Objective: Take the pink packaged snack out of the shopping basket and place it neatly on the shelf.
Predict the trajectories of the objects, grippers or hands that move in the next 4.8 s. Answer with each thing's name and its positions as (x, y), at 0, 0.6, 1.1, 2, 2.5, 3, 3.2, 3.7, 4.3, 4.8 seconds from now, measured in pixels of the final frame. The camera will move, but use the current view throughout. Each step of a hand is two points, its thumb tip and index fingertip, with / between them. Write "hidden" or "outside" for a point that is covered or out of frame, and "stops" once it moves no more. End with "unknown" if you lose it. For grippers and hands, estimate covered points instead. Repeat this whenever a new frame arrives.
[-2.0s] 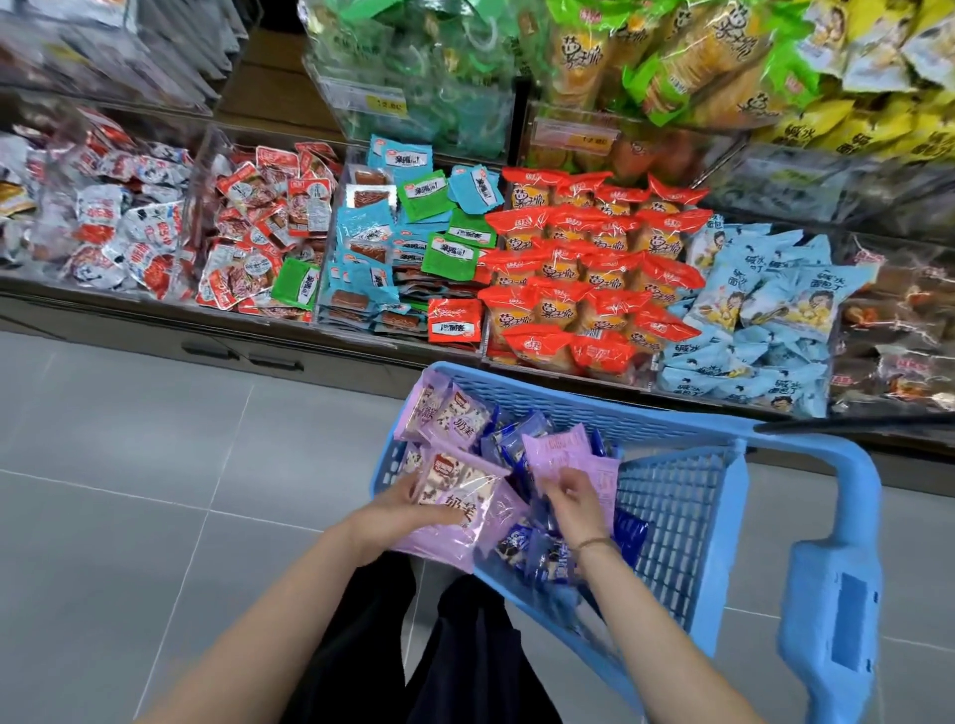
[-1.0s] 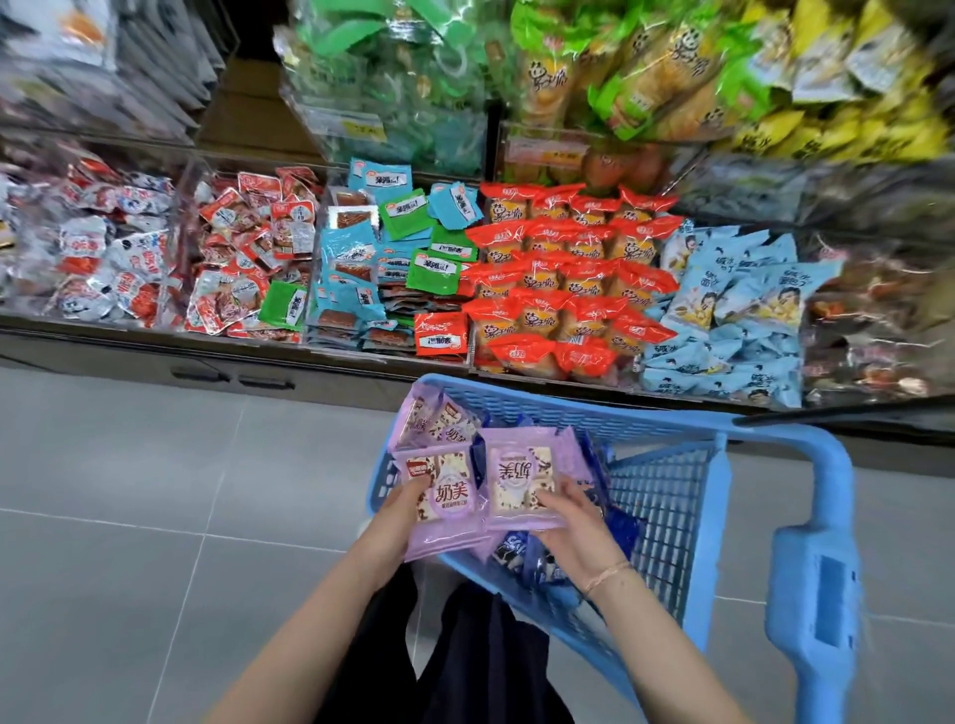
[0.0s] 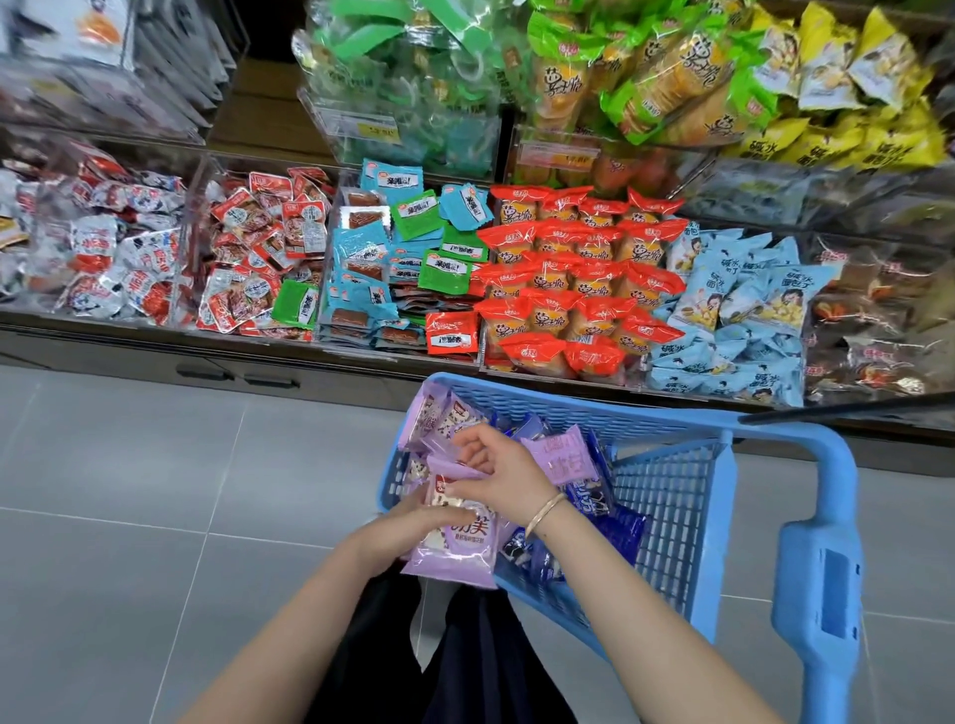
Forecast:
pink snack packet: (457, 527) (371, 538) (386, 526) (2, 459) outside outside outside outside outside outside
pink snack packet: (560, 457) (549, 454) (578, 442) (276, 423) (210, 198) outside outside outside outside outside
left hand: (478, 514)/(469, 477) (378, 538)/(378, 528) (401, 518)/(396, 501) (23, 460)/(54, 442) outside outside outside outside outside outside
right hand: (443, 490)/(449, 445) (546, 504)/(559, 431) (578, 456)/(579, 448) (315, 444)/(321, 418) (264, 238)/(263, 218) outside outside outside outside outside

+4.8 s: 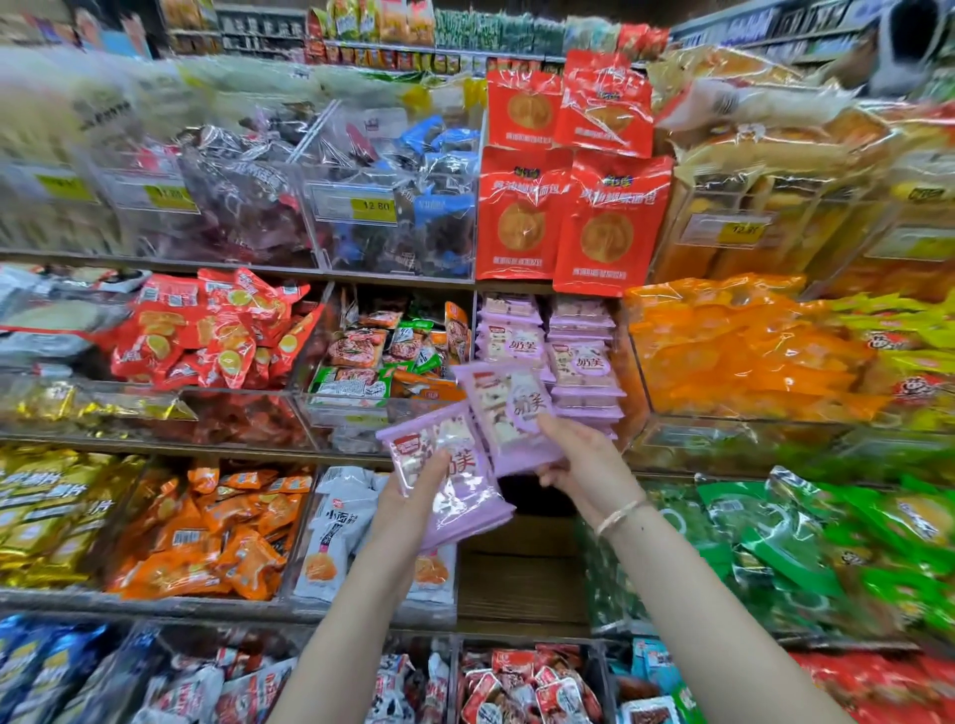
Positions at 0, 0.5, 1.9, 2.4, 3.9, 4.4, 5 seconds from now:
pink snack packet: (512, 413) (588, 356) (593, 352) (593, 352) hidden hidden hidden
pink snack packet: (445, 473) (435, 478) (518, 334) stops
pink snack packet: hidden hidden (422, 482) (440, 482) (586, 342) stops
left hand: (449, 442)/(432, 447) (429, 477)/(435, 482) (405, 470)/(422, 463) (421, 469)/(431, 460) (471, 403)/(453, 407) (469, 404)/(454, 410) (480, 416)/(457, 382)
right hand: (533, 417)/(521, 429) (591, 367)/(596, 371) (549, 341)/(554, 339) (534, 349)/(534, 361) (583, 376)/(582, 351) (595, 373)/(574, 321) (565, 389)/(578, 325)

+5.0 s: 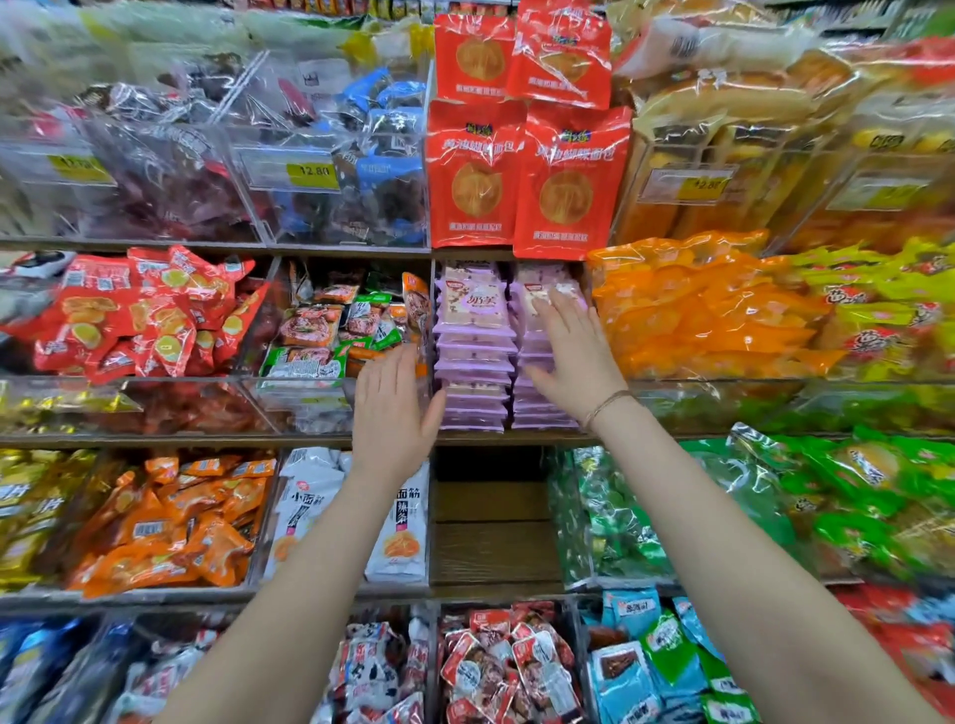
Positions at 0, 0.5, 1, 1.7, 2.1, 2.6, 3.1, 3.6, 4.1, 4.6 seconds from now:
left hand: (440, 390)/(415, 357) outside outside outside outside outside outside outside outside outside
right hand: (526, 358)/(537, 292) (578, 720)/(561, 692) outside outside outside outside outside outside outside outside

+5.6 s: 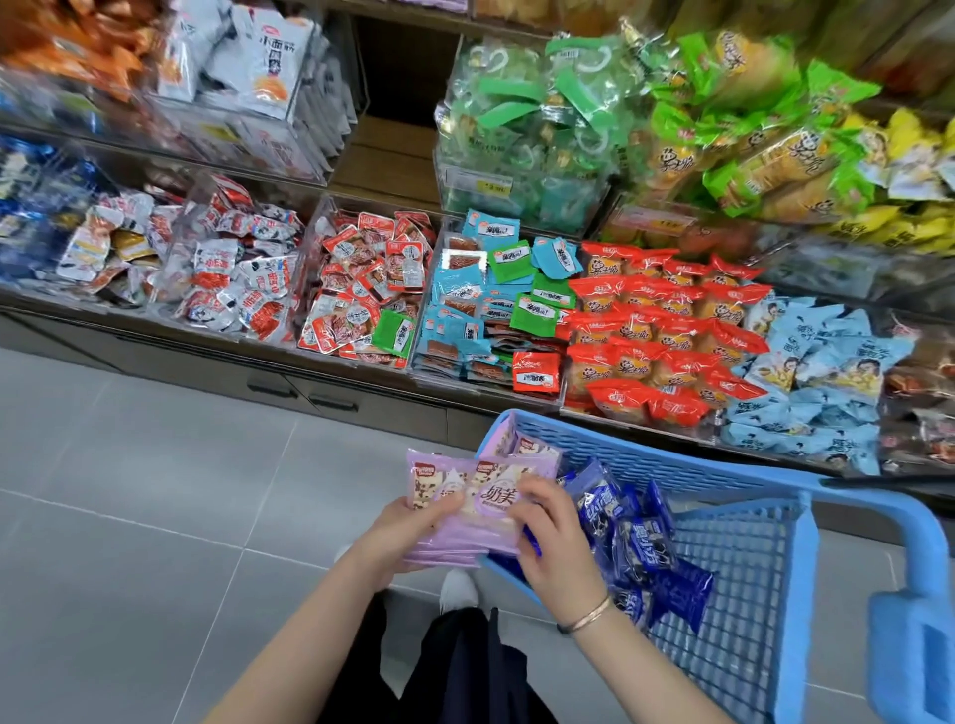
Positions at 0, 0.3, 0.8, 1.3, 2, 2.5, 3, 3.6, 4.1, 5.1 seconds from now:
pink snack packet: (510, 497) (488, 487) (433, 398) (330, 267) outside outside outside stops
pink snack packet: (439, 500) (422, 488) (333, 410) (161, 257) (138, 15) outside outside outside outside outside
left hand: (472, 498)/(451, 511) (458, 491)/(434, 491) (350, 422)/(330, 415) (155, 258)/(148, 264) (125, 7)/(129, 21) outside outside outside outside outside
right hand: (525, 531)/(512, 507) (533, 502)/(523, 457) (432, 425)/(434, 412) (346, 295)/(334, 287) outside outside outside outside outside outside

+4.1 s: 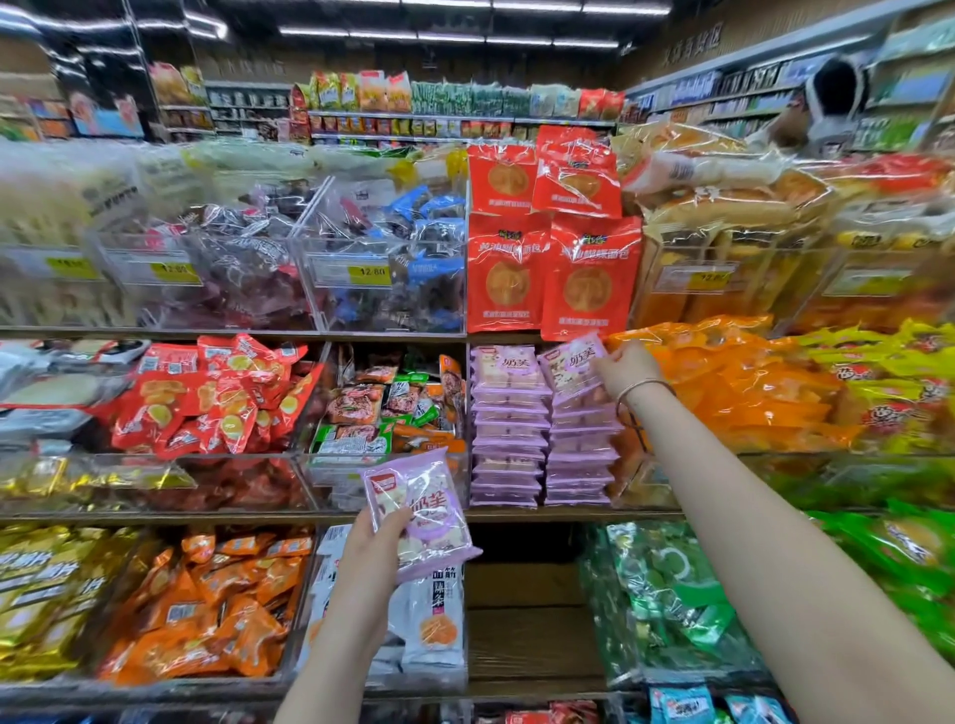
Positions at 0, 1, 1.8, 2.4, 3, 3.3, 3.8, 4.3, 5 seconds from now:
pink snack packet: (419, 512) (497, 412) (502, 356) stops
left hand: (406, 497)/(395, 484) (441, 422)/(451, 444) (458, 459)/(442, 463) outside outside outside outside outside outside
right hand: (594, 360)/(606, 374) (515, 402)/(515, 404) (529, 340)/(542, 335) outside outside outside outside outside outside

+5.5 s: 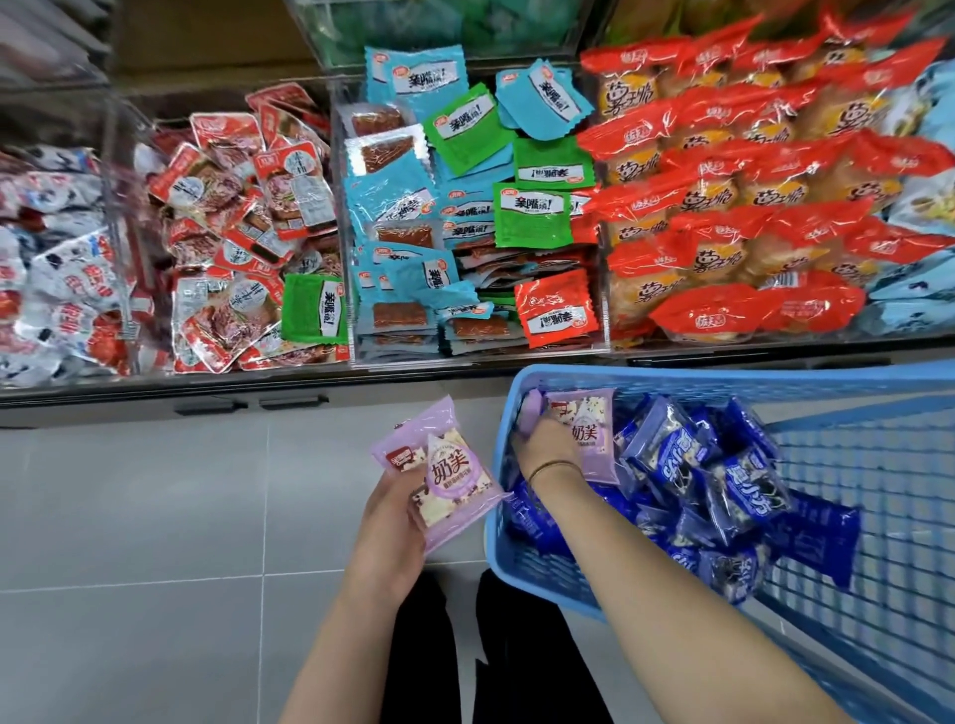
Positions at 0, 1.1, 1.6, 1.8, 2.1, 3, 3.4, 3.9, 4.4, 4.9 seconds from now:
pink snack packet: (439, 473) (461, 508) hidden hidden hidden hidden hidden hidden hidden hidden
pink snack packet: (530, 412) (523, 549) (460, 509) (441, 512) (393, 498) outside outside hidden hidden hidden
pink snack packet: (582, 430) (582, 430) (584, 429) (584, 428) (620, 449) outside hidden hidden hidden hidden
left hand: (435, 470)/(448, 446) (442, 453)/(499, 466) (478, 526)/(468, 488) (456, 524)/(450, 492) (413, 513)/(402, 478) outside outside unknown
right hand: (521, 424)/(535, 418) (514, 494)/(495, 488) (589, 429)/(613, 422) (579, 437)/(615, 434) (606, 460)/(616, 466) outside unknown

